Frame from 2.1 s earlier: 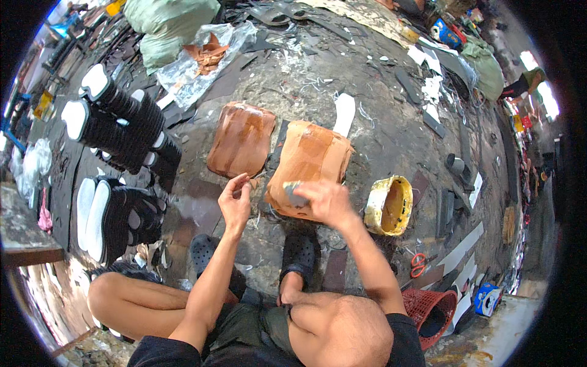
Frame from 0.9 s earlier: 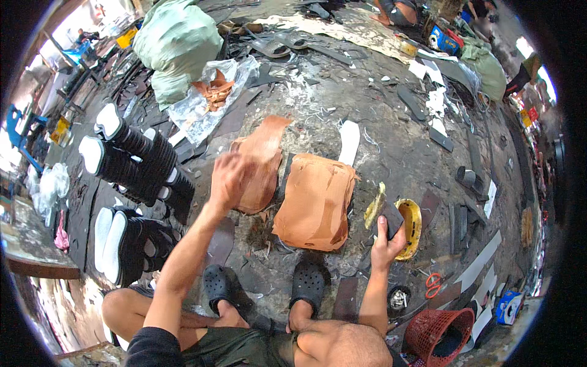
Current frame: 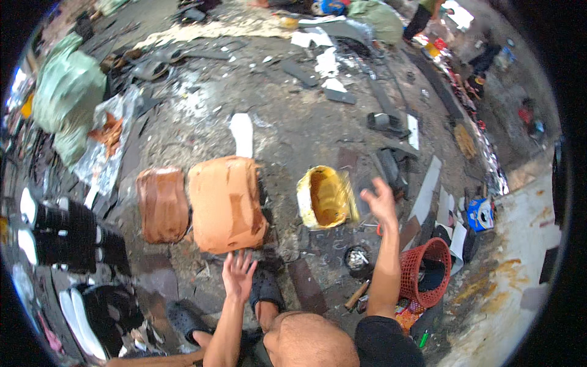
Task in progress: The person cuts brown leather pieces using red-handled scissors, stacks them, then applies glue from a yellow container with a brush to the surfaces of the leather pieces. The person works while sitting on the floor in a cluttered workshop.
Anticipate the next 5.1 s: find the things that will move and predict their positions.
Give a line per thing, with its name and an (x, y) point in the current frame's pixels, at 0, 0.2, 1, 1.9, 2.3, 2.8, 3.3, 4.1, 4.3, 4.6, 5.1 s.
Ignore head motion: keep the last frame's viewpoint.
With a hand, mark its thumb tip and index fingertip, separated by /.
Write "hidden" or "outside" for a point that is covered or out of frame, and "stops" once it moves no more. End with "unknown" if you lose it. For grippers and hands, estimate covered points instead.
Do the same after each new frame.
dark flat glue brush: (356, 195) (357, 220) (238, 173) (200, 234) (221, 201) (224, 153) (256, 197) (255, 238) (245, 211) (221, 158) (245, 250)
left hand: (229, 255)/(238, 249) (248, 257)/(236, 242) (231, 256)/(234, 234) (264, 267)/(264, 248) (271, 264)/(274, 245) (256, 259)/(260, 239) (249, 252)/(254, 238) (208, 250)/(195, 241) (211, 251)/(197, 242) (217, 253)/(203, 241) (213, 254)/(207, 242)
right hand: (359, 197)/(363, 185) (367, 214)/(364, 203) (239, 176)/(245, 162) (209, 232)/(201, 228) (242, 208)/(219, 199) (231, 158)/(215, 160) (270, 189)/(257, 189) (269, 243)/(258, 237) (253, 218)/(244, 208) (229, 169)/(217, 162) (252, 261)/(236, 258)

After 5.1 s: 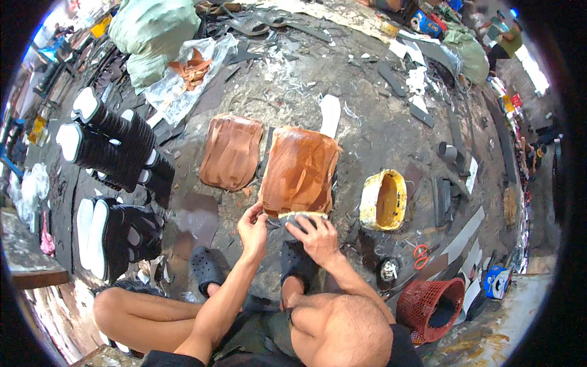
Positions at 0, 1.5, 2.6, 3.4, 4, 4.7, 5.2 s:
dark flat glue brush: (301, 221) (337, 126) (290, 131) (263, 219) (301, 133) (313, 143) (291, 179)
left hand: (266, 215)/(263, 202) (284, 178)/(264, 156) (290, 215)/(304, 194) (320, 269)/(329, 259) (311, 222)/(319, 204) (302, 214)/(314, 193) (262, 202)/(253, 188)
right hand: (302, 235)/(289, 226) (339, 132)/(344, 115) (300, 139)/(292, 129) (292, 224)/(278, 215) (313, 140)/(296, 138) (325, 157)/(319, 145) (303, 176)/(290, 174)

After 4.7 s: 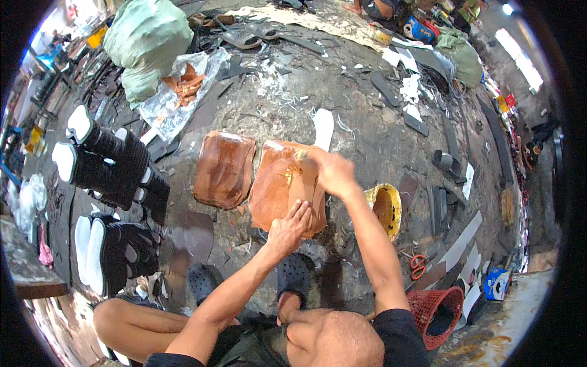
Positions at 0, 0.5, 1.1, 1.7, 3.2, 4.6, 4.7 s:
dark flat glue brush: (307, 161) (286, 198) (301, 235) (364, 177) (294, 224) (381, 175) (383, 177)
brown leather piece: (287, 187) (287, 187) (269, 180) (228, 176) stops
brown leather piece: hidden hidden hidden (291, 185) (291, 185) (287, 114) (286, 112)
left hand: (297, 232)/(309, 211) (257, 221)/(248, 207) (248, 197)/(234, 186) (273, 223)/(278, 194) (210, 218)/(204, 209) (261, 100)/(258, 94) (258, 102)/(255, 95)
right hand: (319, 175)/(314, 163) (298, 195)/(285, 193) (310, 247)/(294, 243) (368, 184)/(373, 169) (298, 234)/(288, 235) (381, 176)/(387, 167) (382, 179)/(388, 170)

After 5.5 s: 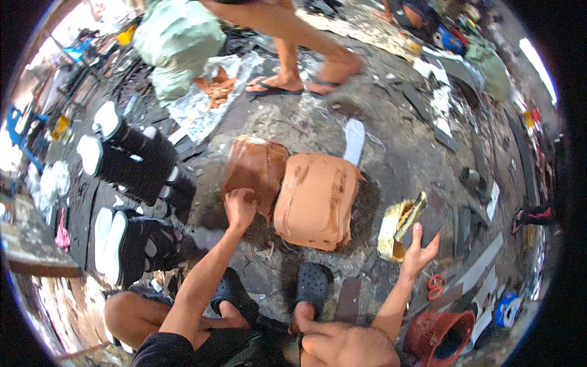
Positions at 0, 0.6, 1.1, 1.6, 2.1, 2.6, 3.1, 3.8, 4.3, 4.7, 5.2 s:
dark flat glue brush: (422, 220) (436, 229) (456, 222) (341, 182) (260, 245) (285, 228) (333, 171) (348, 218) (337, 160) (309, 234) (325, 257)
left hand: (253, 200)/(252, 190) (264, 192)/(264, 192) (307, 247)/(314, 246) (306, 252)/(317, 233) (308, 253)/(316, 234) (326, 276)/(332, 264) (322, 248)/(333, 222) (315, 252)/(326, 229) (314, 248)/(319, 220) (281, 233)/(270, 218) (278, 235)/(274, 213)
right hand: (420, 225)/(430, 221) (431, 233)/(441, 226) (458, 232)/(463, 223) (344, 181)/(353, 166) (277, 229)/(263, 225) (288, 237)/(278, 228) (345, 177)/(334, 168) (358, 213)/(351, 202) (339, 166)/(333, 155) (321, 239)/(310, 233) (339, 261)/(331, 250)

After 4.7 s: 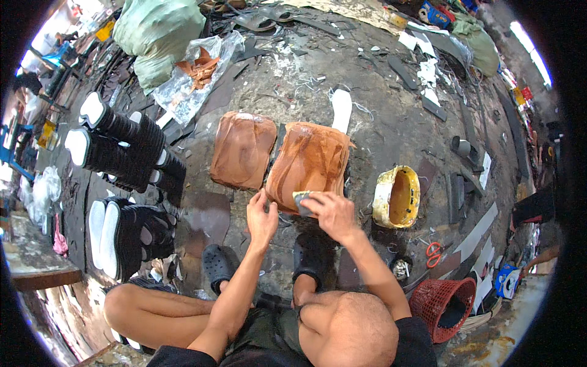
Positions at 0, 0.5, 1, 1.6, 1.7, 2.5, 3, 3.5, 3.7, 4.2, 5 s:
dark flat glue brush: (305, 203) (323, 226) (403, 170) (406, 173) (398, 174) (394, 171) (376, 155) (347, 122) (336, 143) (283, 122) (280, 212)
brown leather piece: (308, 166) (308, 166) (308, 166) (309, 169) (311, 170) (307, 156) (257, 105) (241, 146) stops
left hand: (276, 205)/(264, 190) (274, 206)/(268, 184) (293, 211)/(305, 188) (291, 207)/(308, 190) (293, 199)/(304, 183) (300, 157)/(299, 151) (239, 131)/(243, 126) (295, 194)/(276, 171) (310, 207)/(304, 179) (308, 217)/(318, 196) (330, 263)/(342, 249)
right hand: (318, 207)/(306, 202) (338, 229)/(328, 218) (404, 170)/(407, 159) (406, 177)/(411, 168) (399, 176)/(405, 166) (396, 173)/(401, 165) (379, 159)/(381, 152) (351, 123)/(355, 111) (341, 138)/(348, 126) (295, 129)/(287, 121) (292, 216)/(282, 211)

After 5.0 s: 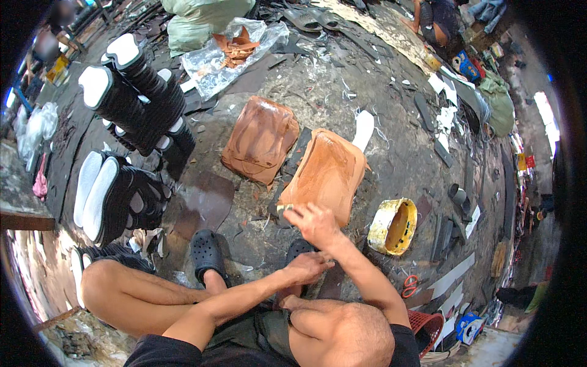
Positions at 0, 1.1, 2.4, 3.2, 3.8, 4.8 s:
dark flat glue brush: (287, 214) (356, 181) (299, 220) (317, 216) (304, 231) (389, 207)
left hand: (320, 273)/(333, 262) (315, 231)/(330, 214) (282, 187)/(278, 173) (283, 192)/(276, 180) (261, 194)/(262, 181) (326, 168)/(325, 165)
right hand: (298, 221)/(290, 213) (361, 191)/(353, 179) (320, 227)/(313, 216) (326, 228)/(322, 216) (308, 239)/(303, 230) (390, 210)/(398, 205)

